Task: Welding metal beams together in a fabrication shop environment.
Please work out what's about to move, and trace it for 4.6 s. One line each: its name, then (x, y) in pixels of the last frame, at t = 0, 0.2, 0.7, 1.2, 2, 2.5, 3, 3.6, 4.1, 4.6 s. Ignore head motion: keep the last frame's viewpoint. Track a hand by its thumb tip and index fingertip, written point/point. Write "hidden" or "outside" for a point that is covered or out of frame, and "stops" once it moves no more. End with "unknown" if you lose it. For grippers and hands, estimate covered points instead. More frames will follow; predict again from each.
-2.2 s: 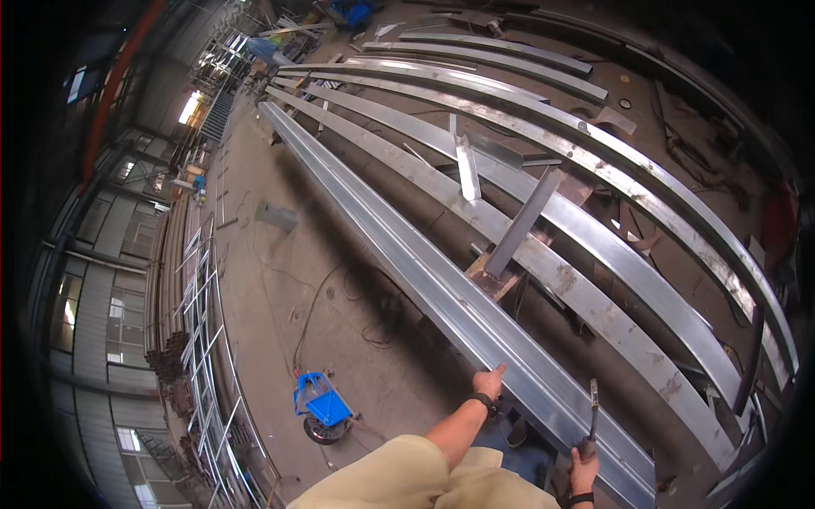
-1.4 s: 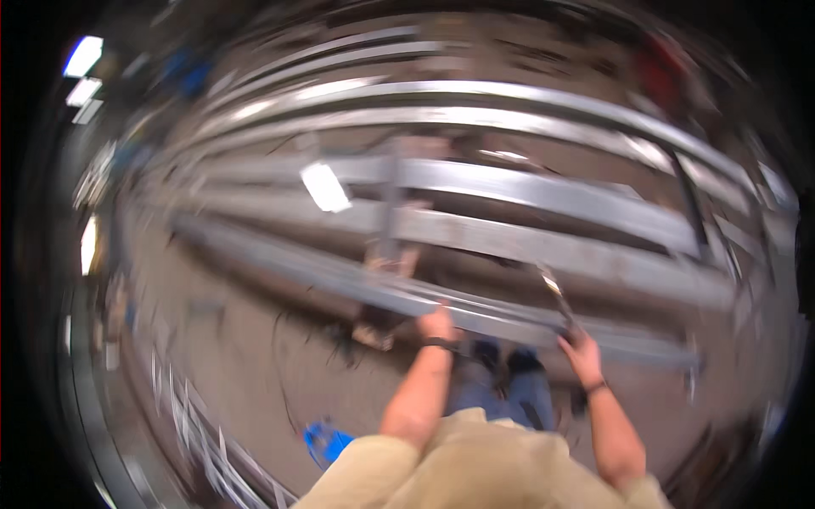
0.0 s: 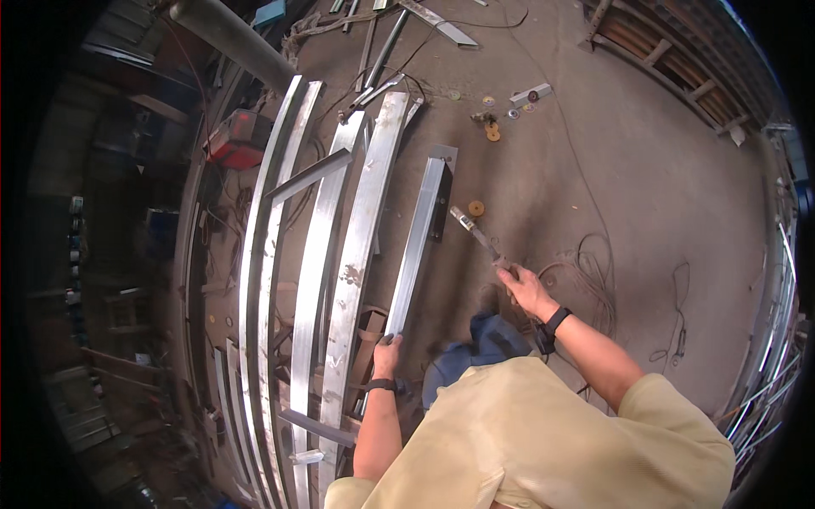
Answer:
welding torch: (489, 247) (489, 225) (473, 188) (466, 181) (469, 180) stops
long steel beam with end plate: (400, 312) (401, 306) (388, 330) stops
left hand: (400, 336)/(392, 336) (403, 335)/(396, 334) (345, 364)/(350, 364) (381, 380)/(385, 380) (361, 382)/(369, 383) (373, 306)/(364, 298) (377, 330)/(369, 325) (376, 368)/(381, 369) stops
right hand: (500, 271)/(506, 281) (498, 244)/(504, 257) (477, 197)/(490, 209) (470, 193)/(486, 197) (474, 194)/(493, 200) (470, 192)/(494, 201) stops

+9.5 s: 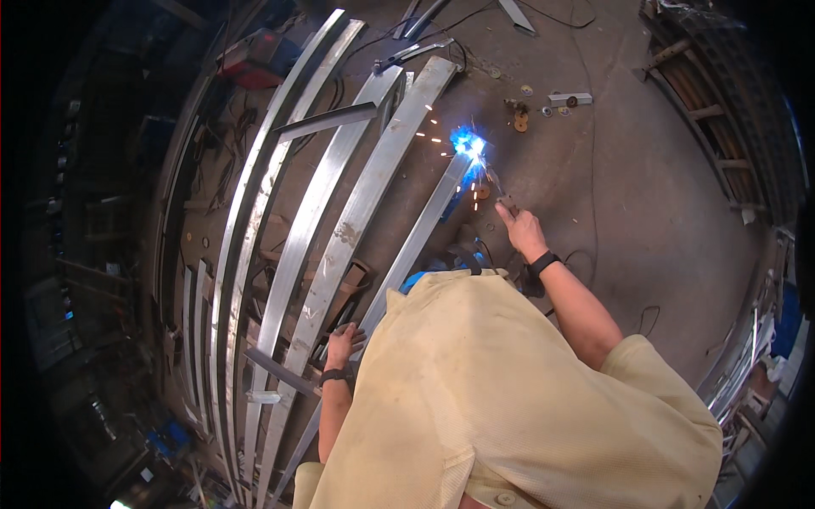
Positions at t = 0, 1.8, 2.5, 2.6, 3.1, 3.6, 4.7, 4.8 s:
welding torch: (503, 193) (545, 242) (547, 256) (549, 247) (489, 169) (370, 266) (322, 306) (319, 299)
left hand: (353, 323)/(355, 324) (352, 315)/(350, 298) (371, 293)/(369, 287) (375, 283)/(374, 288) (410, 389)/(417, 387) (464, 422)/(469, 414) (530, 385)/(532, 383) (521, 391)/(523, 389)
right hand: (498, 208)/(515, 221) (533, 248)/(536, 251) (540, 262)/(547, 271) (549, 259)/(552, 256) (511, 206)/(504, 182) (399, 250)/(377, 246) (338, 289)/(344, 276) (336, 287)/(344, 273)

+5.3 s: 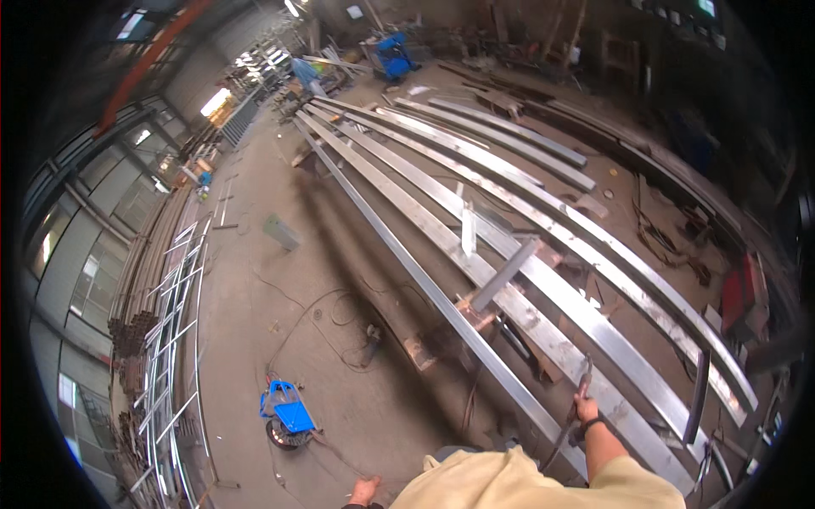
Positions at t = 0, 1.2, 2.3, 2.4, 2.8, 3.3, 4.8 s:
welding torch: (585, 386) hidden hidden hidden (560, 418) hidden hidden
left hand: (375, 479)/(374, 480) (352, 464)/(359, 467) (347, 465)/(358, 467) (384, 458)/(395, 458) (405, 441)/(412, 434) (382, 443)/(387, 432) outside
right hand: (574, 396)/(580, 402) (481, 360)/(494, 353) (310, 335)/(311, 334) (282, 353)/(282, 351) (288, 459)/(292, 456) (298, 500)/(299, 500) (304, 402)/(304, 404)

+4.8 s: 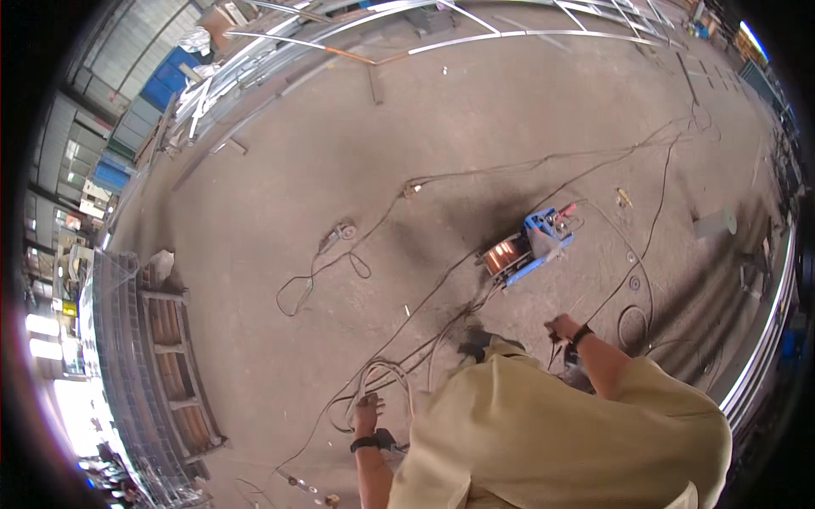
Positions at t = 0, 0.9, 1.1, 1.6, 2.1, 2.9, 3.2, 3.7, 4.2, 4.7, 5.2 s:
left hand: (376, 395)/(378, 394) (333, 220)/(334, 220) (359, 173)/(364, 173) (439, 118)/(440, 120) (516, 85)/(514, 89) (599, 61)/(594, 62) (622, 74)/(618, 76) (684, 84)/(681, 85) (690, 88)/(687, 88) (725, 114)/(721, 113) (745, 129)/(742, 127)
right hand: (549, 333)/(545, 325) (491, 256)/(494, 258) (489, 202)/(492, 214) (529, 234)/(534, 241) (587, 156)/(581, 163) (653, 143)/(649, 148) (688, 127)/(684, 131) (701, 130)/(697, 131) (726, 150)/(725, 154) (747, 164)/(745, 165) (760, 180)/(758, 180)

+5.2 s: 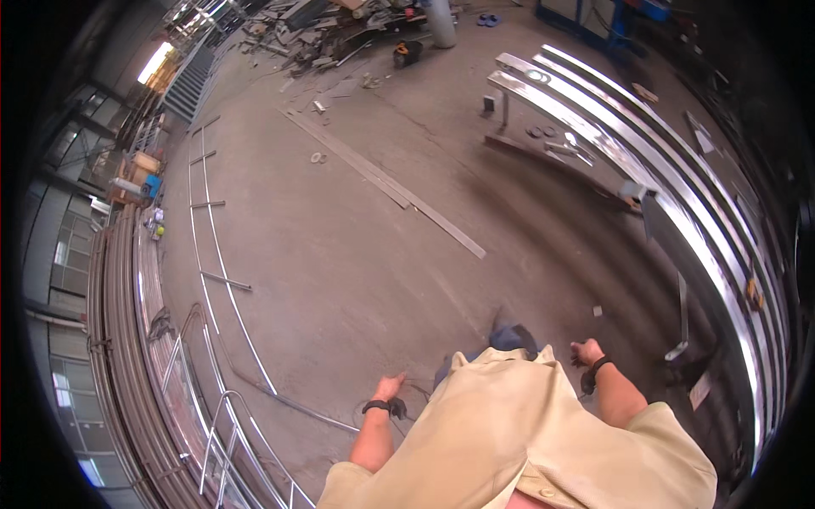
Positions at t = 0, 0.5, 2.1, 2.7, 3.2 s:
black and orange welding helmet: (406, 55) (406, 55) (406, 55) (412, 50) (371, 41)
left hand: (403, 373)/(401, 380) (395, 263)/(397, 271) (297, 87)/(299, 92) (309, 59)/(310, 67) (350, 65)/(353, 71)
right hand: (569, 345)/(571, 353) (520, 178)/(524, 185) (400, 49)/(405, 51) (407, 60)/(413, 63) (372, 51)/(382, 51)

